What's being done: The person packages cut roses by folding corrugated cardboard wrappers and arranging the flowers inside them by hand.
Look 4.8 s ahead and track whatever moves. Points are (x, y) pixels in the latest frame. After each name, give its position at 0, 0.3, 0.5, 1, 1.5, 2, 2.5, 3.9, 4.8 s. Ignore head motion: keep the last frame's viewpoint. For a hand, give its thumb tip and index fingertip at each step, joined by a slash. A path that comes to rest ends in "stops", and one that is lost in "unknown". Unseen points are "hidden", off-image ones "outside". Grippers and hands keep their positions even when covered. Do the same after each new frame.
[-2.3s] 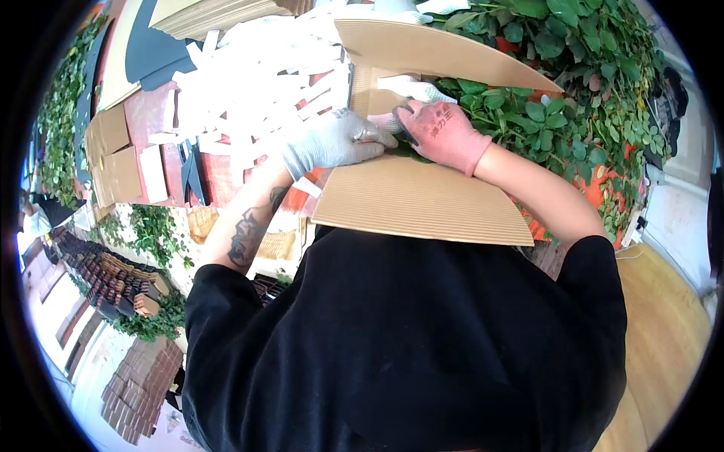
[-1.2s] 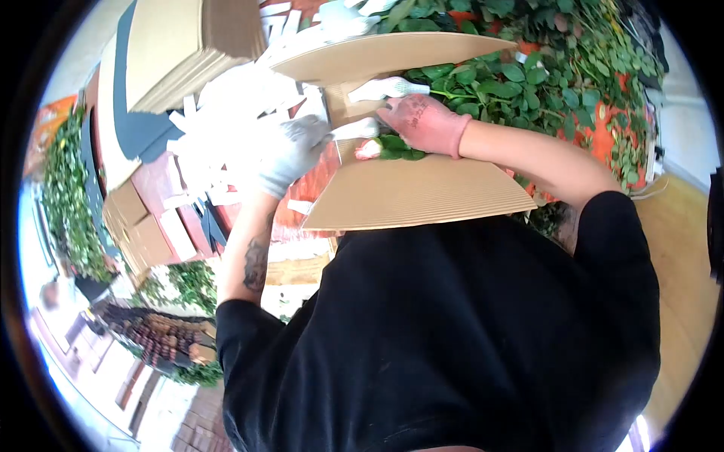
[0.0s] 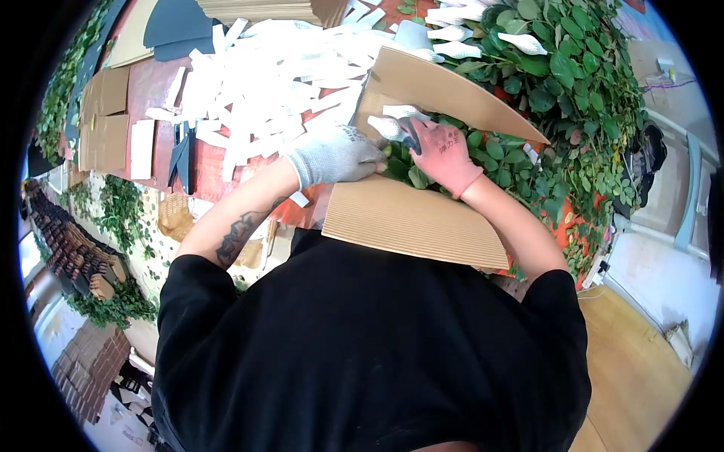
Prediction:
white foam net sleeve: (404, 112) (404, 112) (404, 112) (404, 112) (404, 112) (404, 112) (384, 112) hidden hidden
left hand: (374, 169)/(375, 163) (375, 170)/(377, 163) (376, 139)/(381, 128) (360, 123)/(360, 118) (379, 149)/(392, 134) (380, 159)/(388, 145) (366, 113)/(376, 98) (373, 129)/(364, 118) (399, 143)/(421, 105)
right hand: (414, 146)/(413, 128) (411, 143)/(405, 126) (419, 143)/(408, 126) (417, 147)/(410, 125) (415, 145)/(413, 128) (410, 125)/(412, 104) (420, 131)/(412, 113) (421, 127)/(414, 115) (570, 60)/(564, 44)

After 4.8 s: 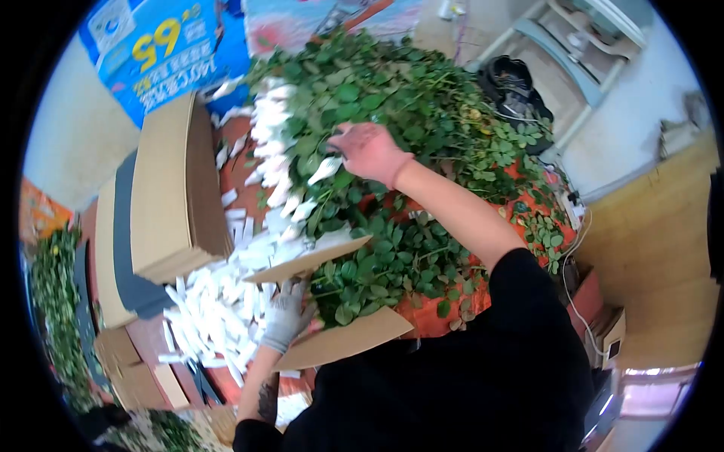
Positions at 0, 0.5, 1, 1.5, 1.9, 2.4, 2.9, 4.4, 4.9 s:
pink rose with leafy stem: (360, 153) (370, 159) (361, 213) (351, 275) (343, 263) (350, 265) (351, 267) (343, 265) (343, 265)
white foam net sleeve: (325, 169) (341, 187) (320, 235) (300, 288) (294, 279) (295, 278) (297, 277) hidden hidden
left hand: (312, 303)/(304, 272) (318, 311)/(306, 277) (323, 322)/(310, 287) (320, 324)/(309, 294) (321, 327)/(311, 298) (320, 330)/(311, 301) (286, 286)/(285, 278) (134, 290)/(124, 272) (159, 266)/(155, 247)
right hand: (347, 152)/(337, 145) (358, 167)/(353, 163) unknown

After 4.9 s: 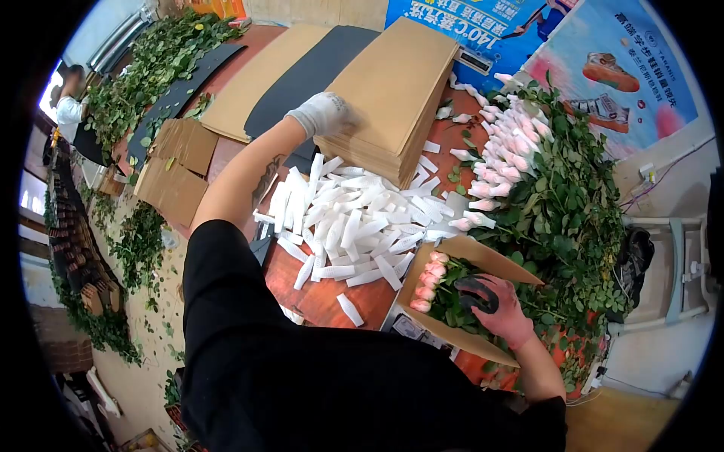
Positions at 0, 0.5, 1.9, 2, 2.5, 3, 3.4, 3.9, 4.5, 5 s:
large corrugated cardboard sheet: (390, 81) (384, 86) (398, 100) (419, 104) (466, 208) (545, 241) (507, 263) (484, 267) (503, 241) (485, 245)
left hand: (346, 135)/(355, 118) (314, 108)/(304, 111) (366, 154)/(432, 144) (375, 146)/(432, 138) (427, 188)/(429, 161) (601, 252)/(601, 193) (437, 282)/(431, 285) (422, 290)/(410, 295) (489, 284)/(494, 268) (304, 186)/(300, 174)
right hand: (471, 307)/(472, 282) (472, 307)/(473, 274) (467, 199)/(484, 144) (474, 212)/(490, 159) (539, 210)/(521, 194) (577, 290)/(586, 265) (508, 315)/(518, 298) (487, 320)/(490, 304) (435, 311)/(428, 288) (439, 312)/(434, 288)

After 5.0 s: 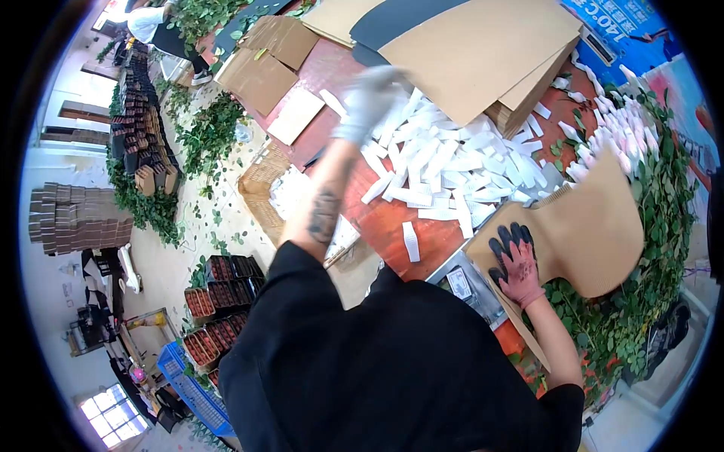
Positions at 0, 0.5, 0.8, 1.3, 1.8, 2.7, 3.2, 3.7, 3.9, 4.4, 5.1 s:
large corrugated cardboard sheet: (566, 232) (569, 233) (574, 222) (552, 228) (551, 235) (550, 234) (549, 235) (550, 235) (550, 238) stops
small rectangular cardboard piece: (295, 115) (298, 104) (511, 233) (514, 236) (520, 267) (507, 254) (504, 251) (506, 253) (507, 253) (509, 254) (509, 260)
left hand: (408, 94)/(406, 82) (305, 109)/(284, 98) (487, 235)/(503, 219) (499, 235)/(490, 225) (481, 251)/(471, 243) (484, 249)/(474, 240) (482, 248)/(471, 239) (481, 246)/(471, 239) (485, 249)/(473, 240) (490, 266)/(508, 248) (491, 271)/(511, 256)
right hand: (496, 281)/(500, 254) (495, 280)/(506, 250) (492, 276)/(511, 243) (516, 250)/(530, 232) (535, 274)/(527, 268) (523, 262)/(525, 259) (518, 257)/(524, 257) (519, 257)/(522, 267) (520, 257)/(522, 268) (518, 258)/(521, 265) (522, 265)/(527, 263)

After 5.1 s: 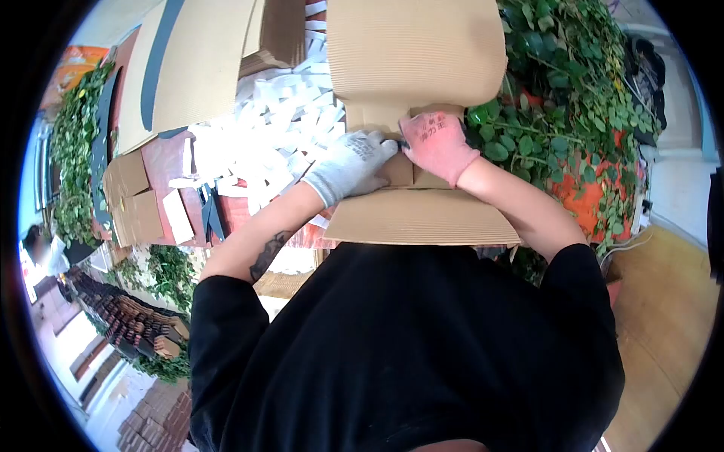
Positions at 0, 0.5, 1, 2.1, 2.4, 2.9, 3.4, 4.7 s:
large corrugated cardboard sheet: (409, 96) (392, 83) (410, 109) stops
left hand: (384, 179)/(391, 148) (379, 177)/(393, 137) (376, 170)/(393, 127) (358, 158)/(349, 164) (358, 161)/(350, 164) (329, 162)/(334, 157) (290, 167)/(292, 154) (302, 124)/(312, 113)
right hand: (408, 144)/(416, 136) (368, 112)/(359, 84) (413, 86)/(411, 91) (401, 174)/(385, 152) (402, 178)/(388, 155) (411, 178)/(390, 153) (408, 176)/(395, 153) outside

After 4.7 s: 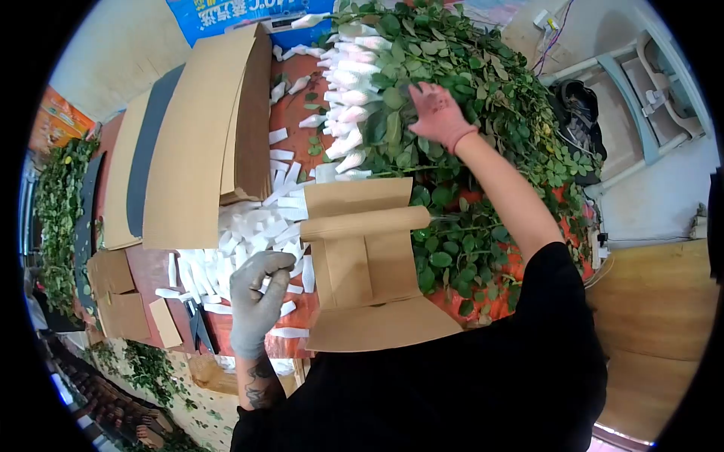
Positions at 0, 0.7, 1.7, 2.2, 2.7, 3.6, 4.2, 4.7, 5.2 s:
bunch of roses with netted buds: (413, 96) (413, 96) (424, 46) (413, 53) (476, 17) (563, 44) hidden (605, 90) (582, 102)
left hand: (281, 273)/(287, 264) (311, 269)/(317, 262) (336, 217)/(342, 209) (336, 218)/(344, 210) (424, 95)/(421, 74) (442, 114)/(439, 67) (425, 123)/(419, 90) (399, 92)/(389, 85) (394, 78)/(386, 66)
right hand: (409, 117)/(409, 85) (427, 115)/(418, 91) (427, 55)/(425, 36) (419, 62)/(413, 50) (485, 25)/(488, 9) (559, 41)/(564, 31) unknown

